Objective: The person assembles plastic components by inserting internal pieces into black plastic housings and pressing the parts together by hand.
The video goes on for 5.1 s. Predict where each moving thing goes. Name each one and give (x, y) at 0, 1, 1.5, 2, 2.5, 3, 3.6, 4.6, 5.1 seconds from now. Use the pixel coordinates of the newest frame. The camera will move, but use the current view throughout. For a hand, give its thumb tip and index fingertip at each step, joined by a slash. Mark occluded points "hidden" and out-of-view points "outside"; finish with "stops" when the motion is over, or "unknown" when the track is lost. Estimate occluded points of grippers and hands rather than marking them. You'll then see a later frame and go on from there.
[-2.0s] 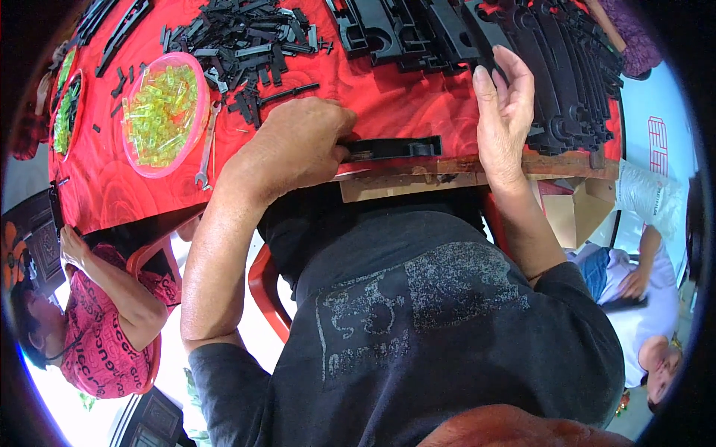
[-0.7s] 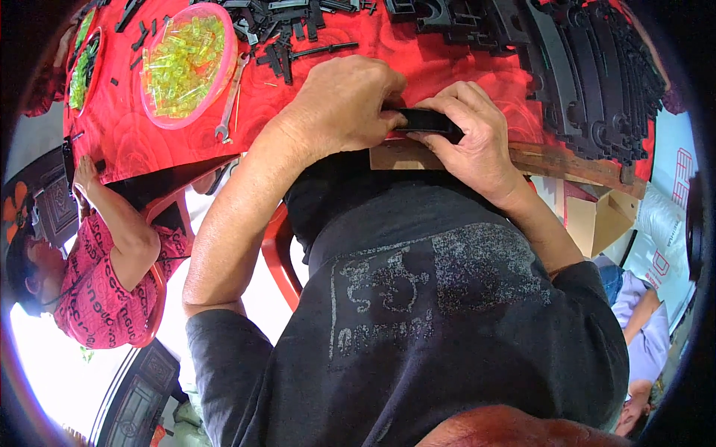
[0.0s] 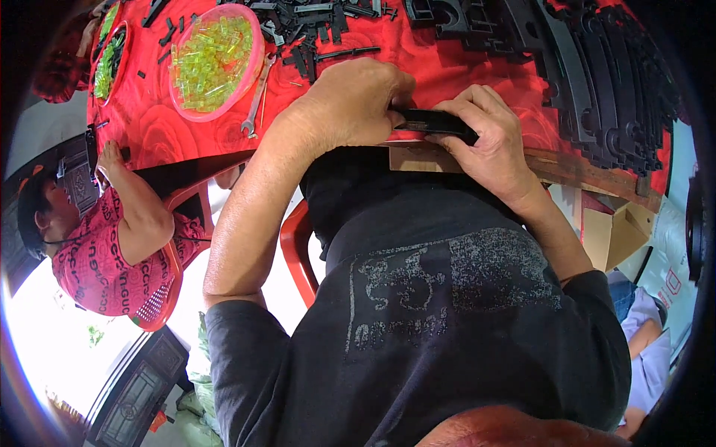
long black plastic housing: (407, 118) (404, 119) (427, 122) (436, 125) (433, 119) (432, 116) (438, 121) (430, 121) (421, 123)
small flat black plastic insert: hidden (292, 79) (386, 103) (411, 121) (410, 120) (428, 123) (436, 121) (418, 124) (414, 126)
left hand: (391, 117)/(393, 100) (311, 72)/(300, 74) (366, 106)/(369, 104) (393, 121)/(393, 122) (391, 119)/(391, 119) (408, 120)/(414, 116) (412, 116)/(412, 119) (394, 115)/(382, 125) (391, 119)/(382, 129)
right hand: (438, 136)/(441, 112) (437, 138)/(445, 112) (448, 144)/(455, 109) (451, 146)/(464, 111) (449, 142)/(450, 121) (446, 132)/(446, 119) (452, 131)/(455, 120) (448, 143)/(453, 121) (443, 148)/(448, 125)

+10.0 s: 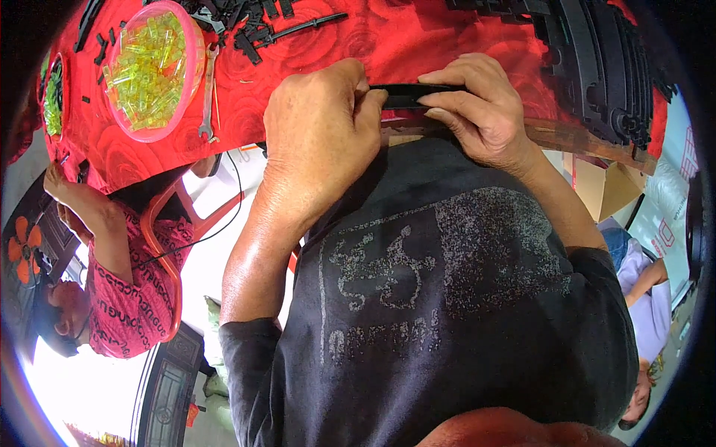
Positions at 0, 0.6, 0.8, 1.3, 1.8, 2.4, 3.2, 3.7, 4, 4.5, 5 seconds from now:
long black plastic housing: (397, 95) (393, 94) (393, 95) (385, 94) (374, 95) stops
small flat black plastic insert: (401, 101) (396, 101) (396, 100) (389, 99) (383, 98) (384, 101) (383, 101) (381, 101) stops
left hand: (374, 97)/(355, 100) (373, 96)/(355, 100) (373, 98)/(354, 103) (364, 97)/(349, 102) (324, 108)/(324, 101) (349, 127)/(352, 106) (357, 116)/(359, 106) (349, 117)/(354, 103) (348, 118)/(353, 96) (351, 119)/(359, 103) (337, 97)/(331, 74)
right hand: (428, 117)/(425, 98) (425, 117)/(416, 97) (429, 117)/(418, 99) (428, 115)/(417, 97) (425, 114)/(417, 94) (427, 115)/(418, 96) (426, 115)/(414, 95) stops

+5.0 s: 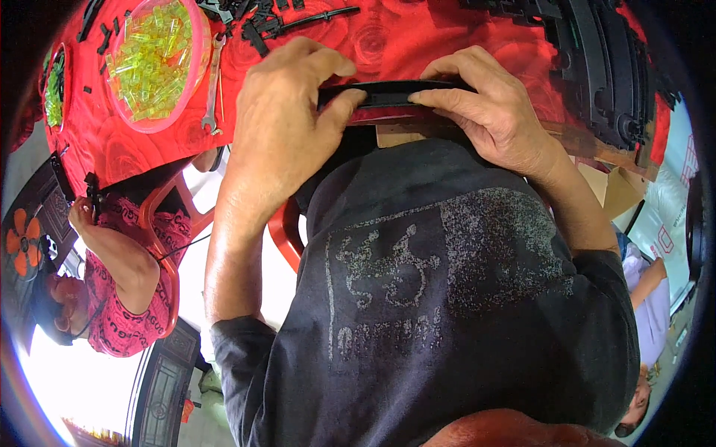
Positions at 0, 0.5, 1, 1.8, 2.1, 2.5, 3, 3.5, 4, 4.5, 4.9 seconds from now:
small flat black plastic insert: (388, 98) (395, 100) (395, 101) (392, 99) (391, 100) (387, 98) (387, 99) (387, 98) (390, 99) (379, 99) (369, 99)
left hand: (349, 91)/(343, 68) (366, 94)/(353, 73) (369, 93)/(361, 66) (360, 91)/(358, 76) (359, 91)/(358, 75) (360, 89)/(366, 72) (360, 89)/(360, 71) (365, 127)/(372, 97) (367, 120)/(380, 96) (368, 115)/(362, 95) (369, 114)/(353, 95)
right hand: (438, 110)/(422, 93) (440, 114)/(423, 96) (446, 113)/(422, 96) (443, 112)/(422, 95) (446, 113)/(423, 97) (436, 114)/(408, 91) (435, 110)/(404, 92) (435, 111)/(406, 91) (431, 113)/(405, 93) (419, 113)/(400, 96) (417, 111)/(388, 93)

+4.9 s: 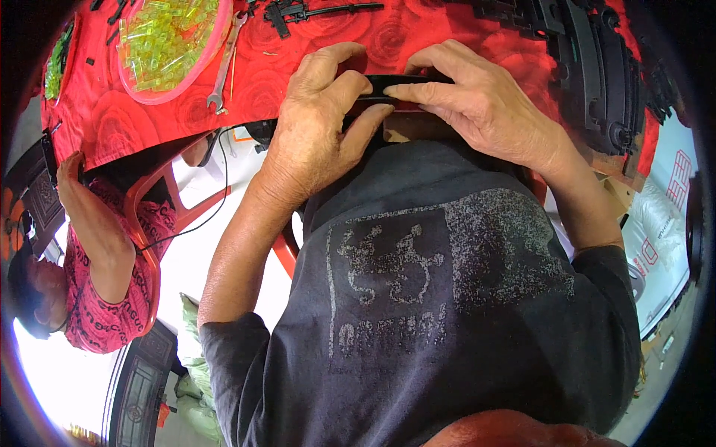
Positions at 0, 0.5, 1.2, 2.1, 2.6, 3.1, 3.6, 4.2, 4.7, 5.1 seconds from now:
long black plastic housing: (381, 84) (381, 81) (389, 79) (415, 87) (416, 92) (417, 89) stops
small flat black plastic insert: (378, 93) hidden hidden (410, 93) (416, 98) stops
left hand: (377, 107)/(363, 87) (377, 103)/(362, 86) (375, 92)/(365, 84) (378, 93)/(369, 87) (380, 83)/(370, 59) (391, 86)/(382, 67) (399, 88)/(391, 67) stops
right hand: (424, 108)/(398, 88) (408, 103)/(384, 86) (414, 104)/(398, 88) (467, 110)/(460, 75) (444, 115)/(448, 93) (442, 110)/(444, 93) stops

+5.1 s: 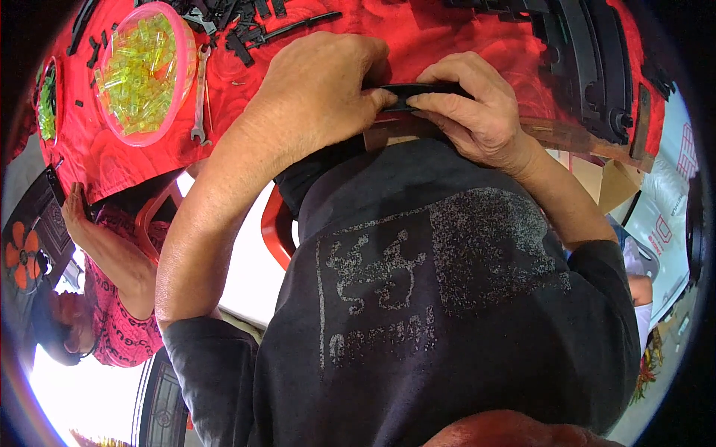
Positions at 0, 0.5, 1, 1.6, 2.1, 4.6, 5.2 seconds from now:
long black plastic housing: (402, 94) (400, 95) (401, 93) (402, 93) (400, 93) (396, 90) (409, 67)
small flat black plastic insert: (402, 103) (400, 103) (400, 102) (402, 101) (400, 100) (396, 96) (410, 73)
left hand: (381, 96)/(369, 74) (374, 96)/(364, 75) (377, 94)/(364, 76) (379, 94)/(364, 75) (376, 93)/(361, 74) (379, 92)/(344, 101) (386, 66)/(350, 57)
right hand: (422, 113)/(420, 97) (423, 113)/(420, 99) (425, 113)/(418, 99) (426, 113)/(421, 97) (424, 111)/(423, 96) (423, 110)/(419, 93) (425, 93)/(426, 77)

